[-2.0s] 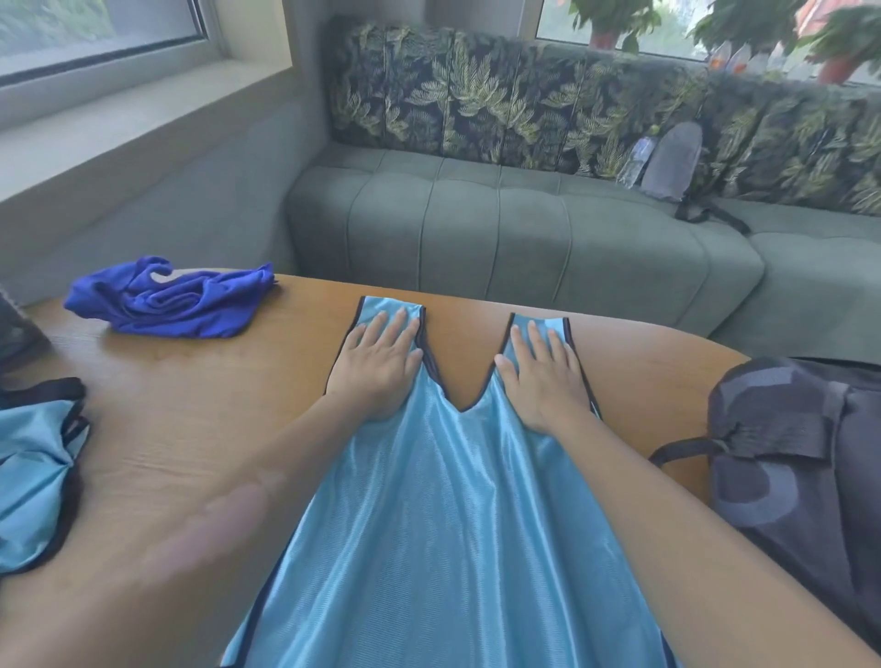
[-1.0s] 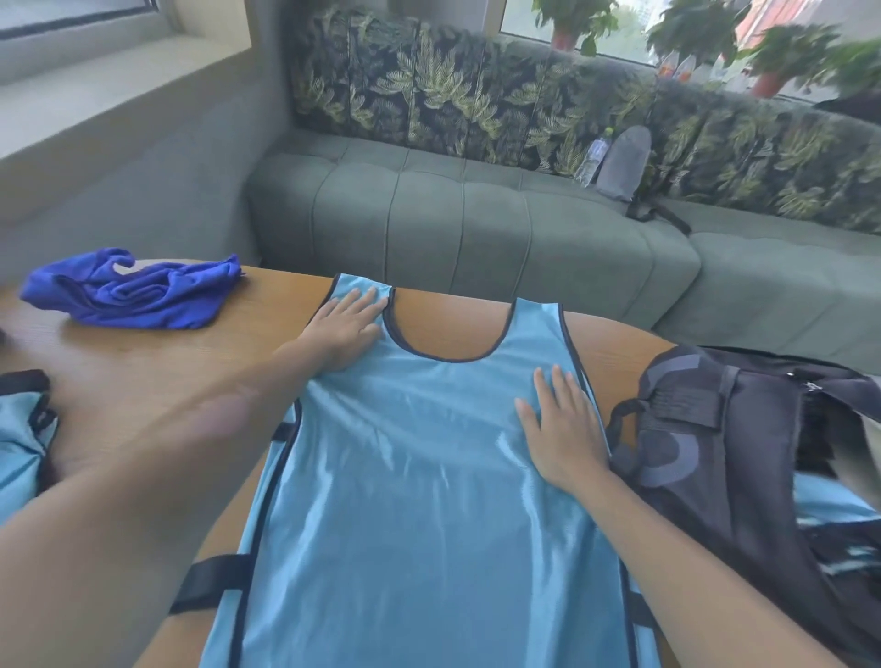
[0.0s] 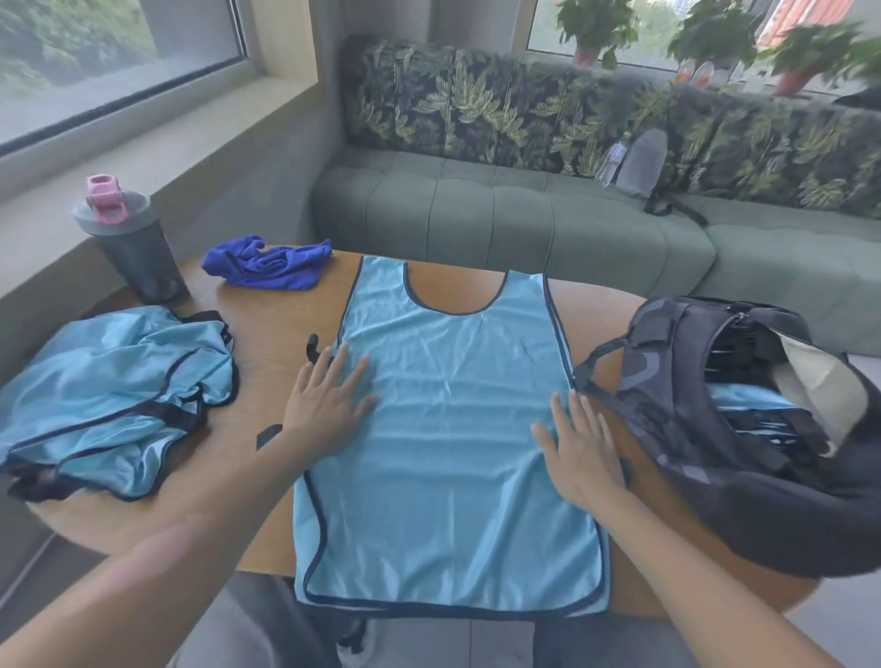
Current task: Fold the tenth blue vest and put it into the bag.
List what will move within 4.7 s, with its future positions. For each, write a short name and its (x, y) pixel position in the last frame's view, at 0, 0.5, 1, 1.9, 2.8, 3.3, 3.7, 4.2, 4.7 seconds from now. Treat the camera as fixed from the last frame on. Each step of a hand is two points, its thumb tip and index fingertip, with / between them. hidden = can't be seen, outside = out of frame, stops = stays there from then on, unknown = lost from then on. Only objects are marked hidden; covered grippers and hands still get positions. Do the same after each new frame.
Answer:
light blue vest with black trim: (452, 434) (451, 441) (448, 442) (453, 441) (449, 457) (440, 492) (429, 506) (439, 591) (445, 533)
left hand: (372, 390)/(361, 353) (314, 500)/(311, 471) (288, 528)/(299, 522) (319, 494)/(296, 511) (265, 564)/(245, 560) (260, 628)/(258, 603) (223, 588)/(239, 586) (179, 548)/(182, 565) (228, 432)/(220, 445)
right hand: (540, 423)/(559, 392) (582, 517)/(599, 502) (597, 523)/(600, 536) (585, 494)/(594, 507) (623, 576)/(649, 571) (641, 637)/(626, 606) (656, 614)/(650, 605) (718, 606)/(695, 566) (681, 484)/(685, 476)

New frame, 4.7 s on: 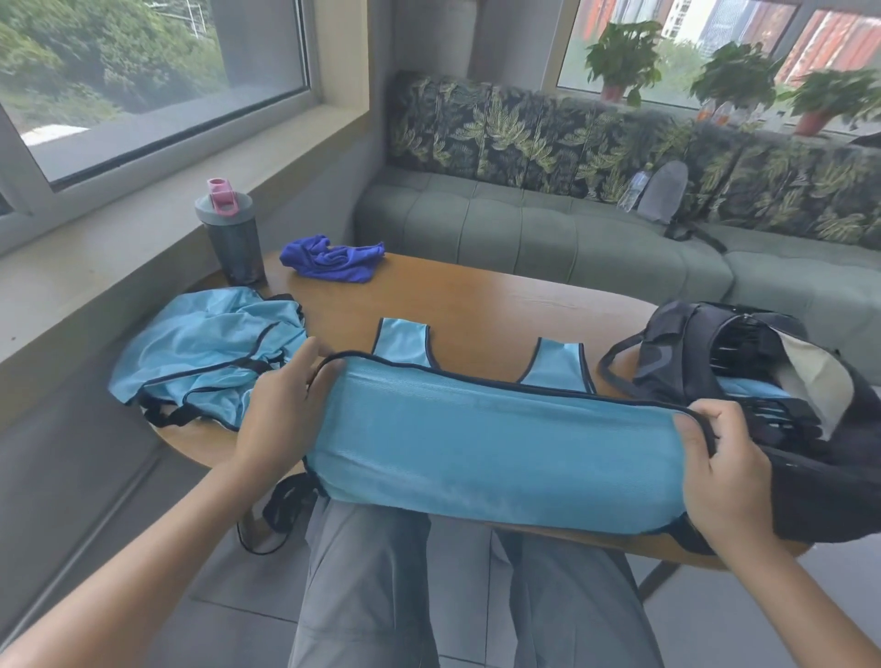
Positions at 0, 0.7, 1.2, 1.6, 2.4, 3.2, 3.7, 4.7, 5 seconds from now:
light blue vest with black trim: (498, 443) (482, 391) (477, 407) (477, 414) (506, 213) (469, 371) (463, 369) (472, 384) (464, 407)
left hand: (339, 360)/(331, 371) (384, 300)/(378, 307) (395, 320)/(385, 322) (389, 327)/(386, 322) (365, 177)/(379, 170) (347, 378)/(370, 372) (369, 404)/(388, 394) (376, 475)/(377, 442) (347, 515)/(370, 481)
right hand: (682, 416)/(686, 415) (596, 328)/(599, 332) (574, 352)/(578, 347) (561, 344)/(561, 343) (644, 190)/(635, 187) (556, 448)/(555, 430) (570, 373)/(577, 362) (497, 503)/(510, 440) (521, 537)/(519, 470)

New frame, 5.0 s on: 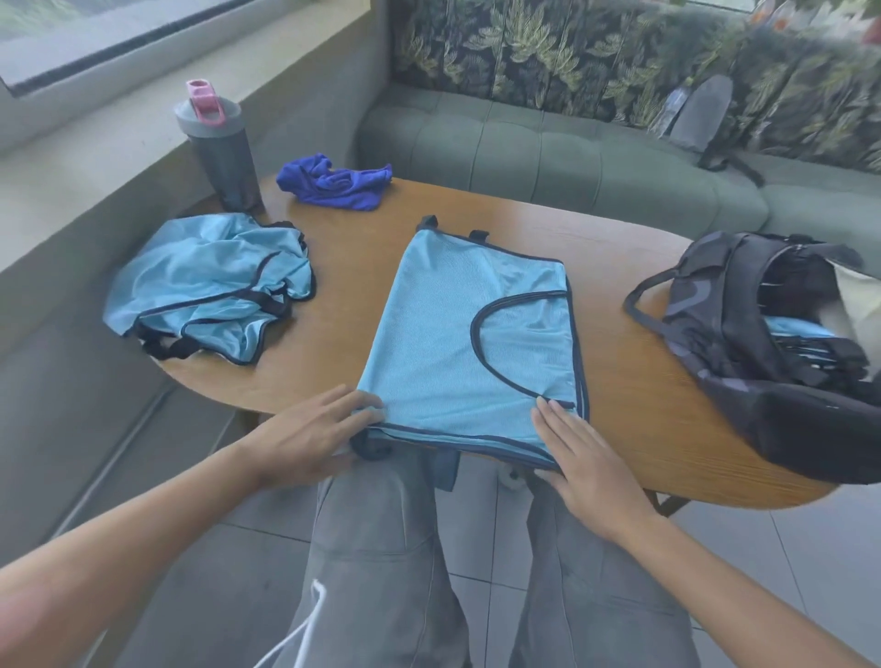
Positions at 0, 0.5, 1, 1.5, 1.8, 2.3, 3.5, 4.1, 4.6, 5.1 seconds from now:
light blue vest with black trim: (482, 344) (477, 357) (473, 359) (479, 346) (476, 344) (465, 346) (462, 367) (461, 355) (462, 369) (473, 378)
left hand: (360, 452)/(383, 419) (354, 431)/(377, 432) (381, 354)/(407, 352) (385, 280)/(385, 308) (391, 275)/(390, 294) (409, 341)/(399, 326) (444, 301)/(452, 277) (414, 398)/(432, 350) (405, 445)/(439, 378) (376, 425)/(452, 388)
right hand: (538, 476)/(539, 410) (589, 489)/(544, 433) (585, 405)/(579, 401) (575, 306)/(576, 307) (551, 282)/(552, 287) (472, 310)/(456, 306) (511, 314)/(516, 294) (509, 383)/(494, 345) (526, 467)/(500, 374) (545, 449)/(515, 400)

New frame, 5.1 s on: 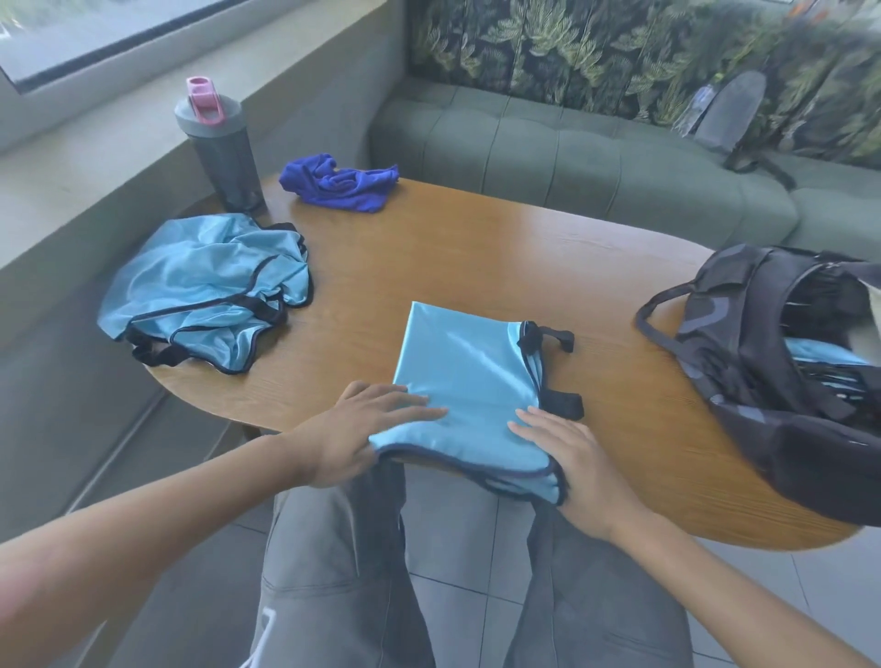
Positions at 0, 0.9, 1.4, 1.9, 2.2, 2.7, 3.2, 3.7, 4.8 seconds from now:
light blue vest with black trim: (468, 397) (474, 362) (482, 365) (477, 363) (471, 374) (501, 394) (501, 387) (487, 424) (487, 384)
left hand: (363, 445)/(444, 408) (420, 313)/(416, 335) (446, 333)/(443, 321) (459, 337)/(467, 305) (451, 356)/(454, 323) (464, 426)/(451, 405) (433, 399)/(489, 388) (414, 463)/(474, 431) (456, 347)/(435, 383)
right hand: (542, 474)/(512, 421) (523, 333)/(530, 359) (534, 331)/(542, 356) (498, 353)/(515, 319) (508, 367)/(509, 334) (515, 366)/(474, 339) (517, 446)/(521, 384) (520, 503)/(515, 426) (527, 347)/(537, 370)

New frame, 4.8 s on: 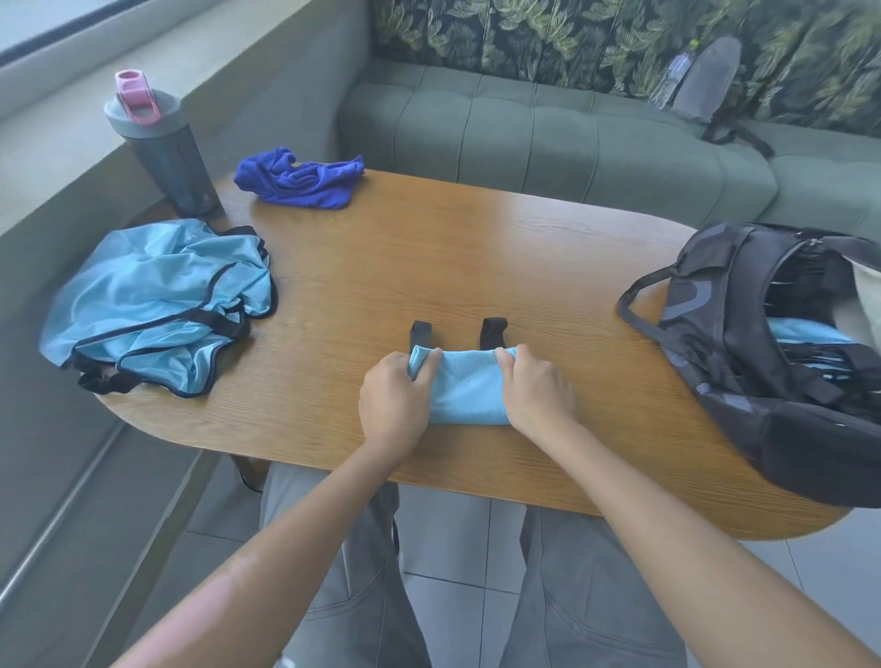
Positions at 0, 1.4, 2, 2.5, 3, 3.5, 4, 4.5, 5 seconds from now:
light blue vest with black trim: (465, 387) (469, 394) (465, 387) (509, 355) (642, 370) (768, 386) outside (852, 326) (828, 331)
left hand: (430, 351)/(410, 390) (451, 382)/(449, 355) (449, 391)/(442, 353) (478, 358)/(485, 347) (528, 365)/(562, 369) (676, 324)/(636, 346) (825, 341)/(816, 324) (796, 312)/(772, 310) (771, 336)/(762, 335)
right hand: (505, 346)/(517, 368) (494, 366)/(533, 354) (494, 368)/(493, 350) (560, 342)/(566, 340) (639, 353)/(611, 353) (801, 373)/(759, 346) outside (860, 310)/(842, 312) (854, 350)/(815, 330)

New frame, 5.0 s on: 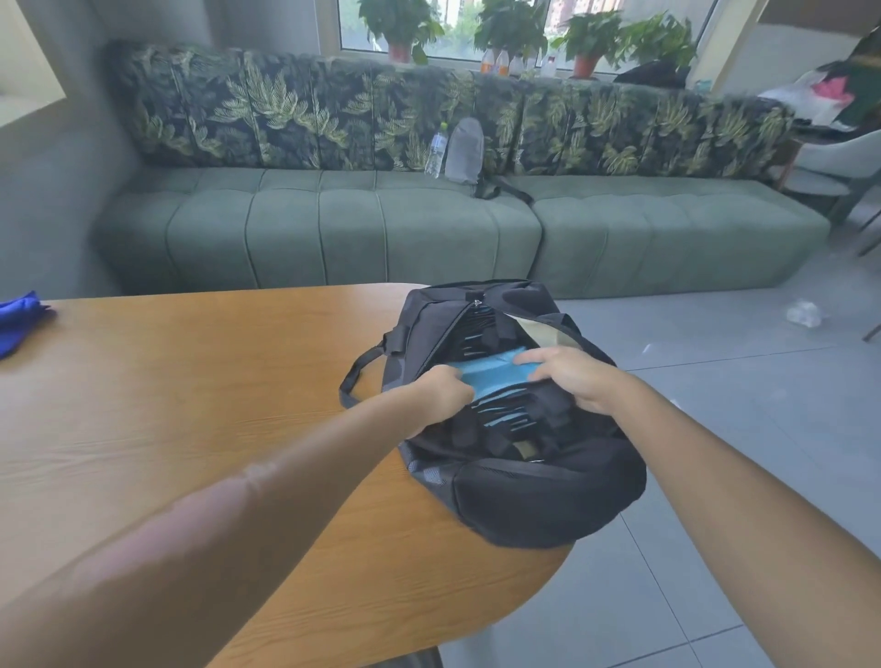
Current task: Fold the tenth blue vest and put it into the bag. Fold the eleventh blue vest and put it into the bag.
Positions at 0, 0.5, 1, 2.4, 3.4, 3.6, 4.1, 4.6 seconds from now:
light blue vest with black trim: (493, 379) (484, 372) (490, 378) (449, 386) stops
left hand: (459, 394)/(464, 389) (457, 410)/(455, 376) (470, 461)/(455, 461) outside outside outside outside outside
right hand: (539, 383)/(515, 369) (480, 383)/(469, 364) (459, 391)/(443, 366) (19, 577)/(47, 529) outside (18, 514)/(1, 505) (197, 494)/(217, 482) (228, 509)/(249, 490)

